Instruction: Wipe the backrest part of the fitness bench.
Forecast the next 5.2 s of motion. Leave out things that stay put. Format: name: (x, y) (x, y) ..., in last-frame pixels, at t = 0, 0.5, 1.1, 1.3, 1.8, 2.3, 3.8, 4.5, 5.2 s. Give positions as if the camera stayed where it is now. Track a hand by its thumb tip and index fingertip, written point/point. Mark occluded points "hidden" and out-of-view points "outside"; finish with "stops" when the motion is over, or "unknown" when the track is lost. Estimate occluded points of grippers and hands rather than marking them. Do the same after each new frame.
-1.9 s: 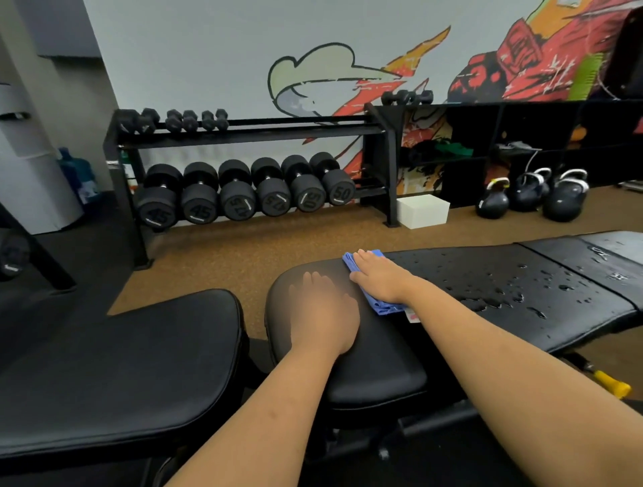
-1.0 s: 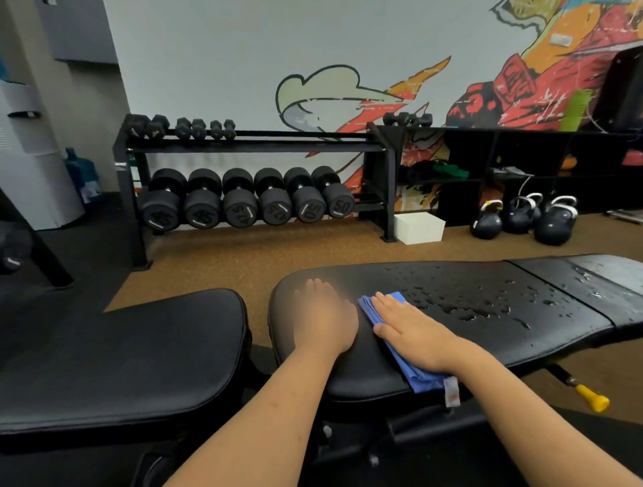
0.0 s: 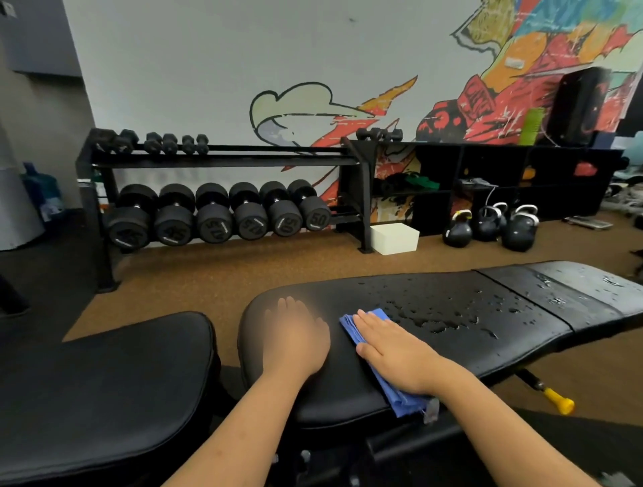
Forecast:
folded blue cloth: (386, 359) (375, 336) (366, 321) (379, 333) (383, 337) (375, 321) (362, 302) (394, 341) (390, 317)
left hand: (315, 316)/(295, 297) (316, 315)/(296, 296) (317, 313)/(308, 299) (318, 311)/(310, 297) (328, 320)/(309, 302) (332, 320)/(309, 302) (330, 320)/(314, 301) (331, 312)/(312, 298) (332, 311)/(304, 296)
right hand: (361, 342)/(357, 312) (354, 323)/(352, 298) (346, 308)/(347, 287) (357, 323)/(357, 296) (361, 323)/(362, 301) (353, 309)/(354, 290) (345, 291)/(348, 274) (369, 330)/(369, 306) (368, 304)/(366, 286)

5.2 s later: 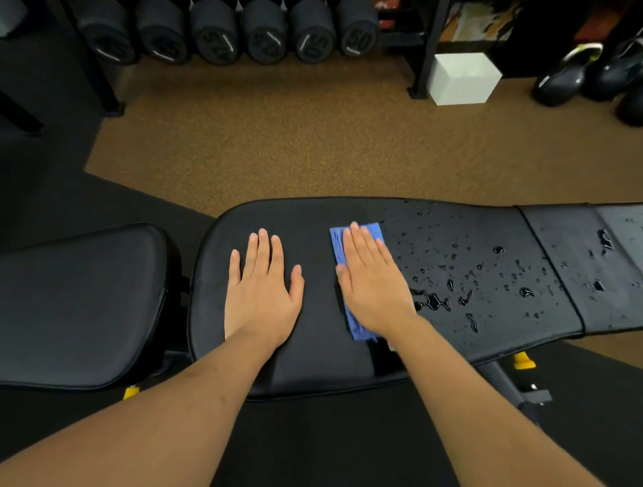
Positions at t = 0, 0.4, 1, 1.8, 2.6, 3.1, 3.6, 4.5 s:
folded blue cloth: (365, 280) (368, 271) (356, 227) (379, 319) (371, 258) (372, 245) (369, 226) (405, 347)
left hand: (295, 266)/(271, 234) (294, 266)/(272, 235) (294, 264)/(272, 232) (293, 268)/(270, 237) (294, 266)/(270, 235) (295, 265)/(273, 234) (296, 265)/(273, 234) (304, 260)/(291, 225)
right hand: (342, 262)/(352, 229) (347, 255)/(357, 224) (342, 210)/(351, 183) (356, 302)/(366, 263) (351, 243)/(362, 213) (353, 227)/(363, 199) (352, 210)/(362, 183) (380, 340)/(389, 297)

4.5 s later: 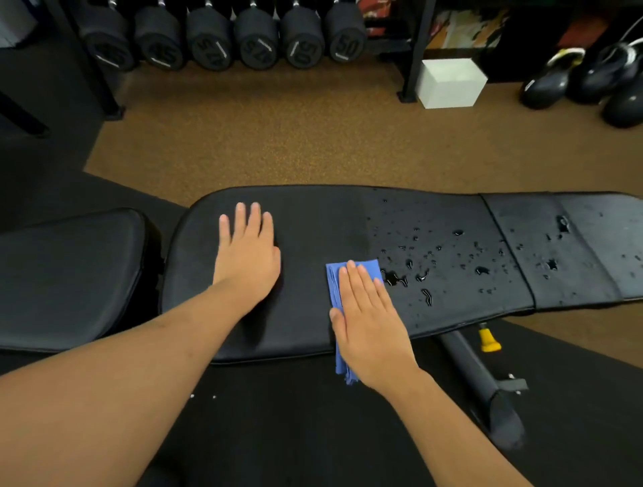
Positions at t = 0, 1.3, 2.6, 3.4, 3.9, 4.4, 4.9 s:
folded blue cloth: (361, 317) (350, 215) (366, 267) (369, 236) (375, 252) (380, 259) (389, 287)
left hand: (271, 239)/(260, 207) (316, 244)/(313, 220) (318, 241)/(312, 213) (329, 239)/(316, 212) stops
right hand: (336, 310)/(348, 273) (333, 198)/(348, 176) (347, 252)/(359, 222) (352, 221)/(364, 197) (355, 235)/(368, 208) (362, 244)/(374, 216) (372, 272)/(383, 241)

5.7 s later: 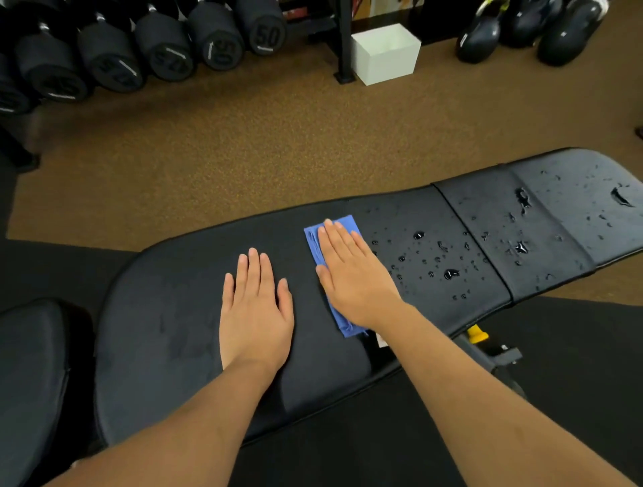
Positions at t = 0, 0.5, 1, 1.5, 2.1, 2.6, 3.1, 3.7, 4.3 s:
folded blue cloth: (345, 274) (348, 270) (359, 320) (365, 312) (361, 292) (349, 271) (343, 243) (334, 220) (339, 225)
left hand: (279, 282)/(259, 252) (280, 280)/(261, 251) (279, 281)/(259, 252) (282, 280)/(270, 249) (292, 271)/(270, 243) stops
right hand: (322, 266)/(328, 230) (323, 258)/(330, 223) (330, 308)/(338, 267) (336, 301)/(341, 260) (333, 279)/(339, 239) (316, 262)/(326, 222) (309, 231)/(322, 198) (308, 201)/(321, 176) (315, 203)/(327, 177)

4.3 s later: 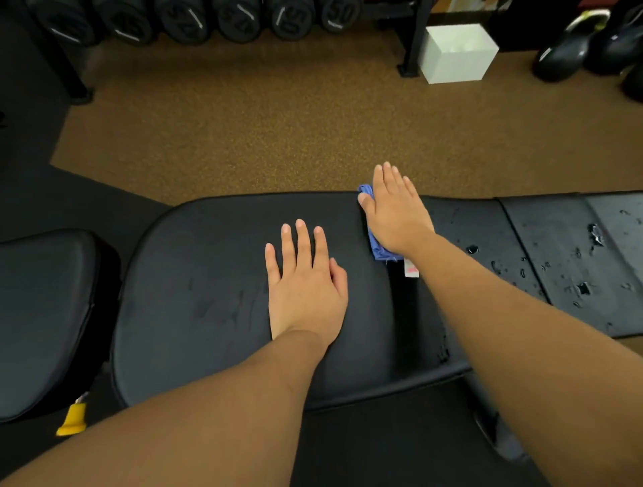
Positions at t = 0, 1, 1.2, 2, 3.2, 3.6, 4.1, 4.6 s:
folded blue cloth: (386, 223) (416, 329) (413, 308) (427, 335) (427, 327) (411, 257) (410, 248) (413, 247)
left hand: (330, 260)/(313, 226) (328, 260)/(312, 227) (330, 262)/(314, 229) (329, 262)/(313, 229) (354, 257)/(347, 219) (370, 249)/(360, 217) (374, 247)/(358, 217) (375, 247)/(357, 217)
right hand: (367, 194)/(384, 169) (393, 307)/(408, 267) (394, 291)/(408, 255) (407, 323)/(416, 279) (402, 309)/(415, 270) (392, 244)/(404, 212) (391, 234)/(402, 202) (393, 232)/(406, 200)

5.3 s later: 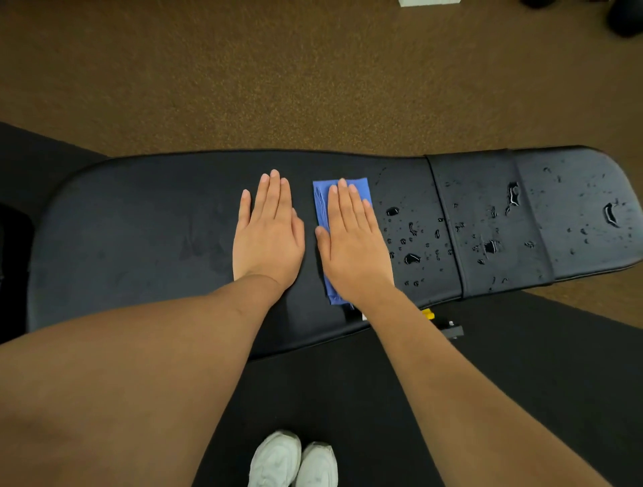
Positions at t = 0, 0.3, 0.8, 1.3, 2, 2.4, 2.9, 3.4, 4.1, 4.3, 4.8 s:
folded blue cloth: (347, 240) (348, 222) (349, 204) (356, 197) (367, 276) (365, 232) (375, 241) (379, 253) (381, 213) (386, 235) (396, 249)
left hand: (290, 212)/(278, 179) (292, 210)/(279, 178) (293, 213)/(279, 180) (306, 204)/(294, 175) (316, 217)/(314, 180) (326, 212)/(314, 179) stops
right hand: (324, 227)/(342, 191) (324, 209)/(341, 173) (327, 189)/(344, 155) (338, 182)/(352, 150) (344, 263)/(359, 223) (348, 217)/(363, 183) (356, 228)/(371, 191) (359, 240)/(374, 203) (363, 199)/(377, 165) (367, 222)/(382, 185) (374, 237)/(388, 200)

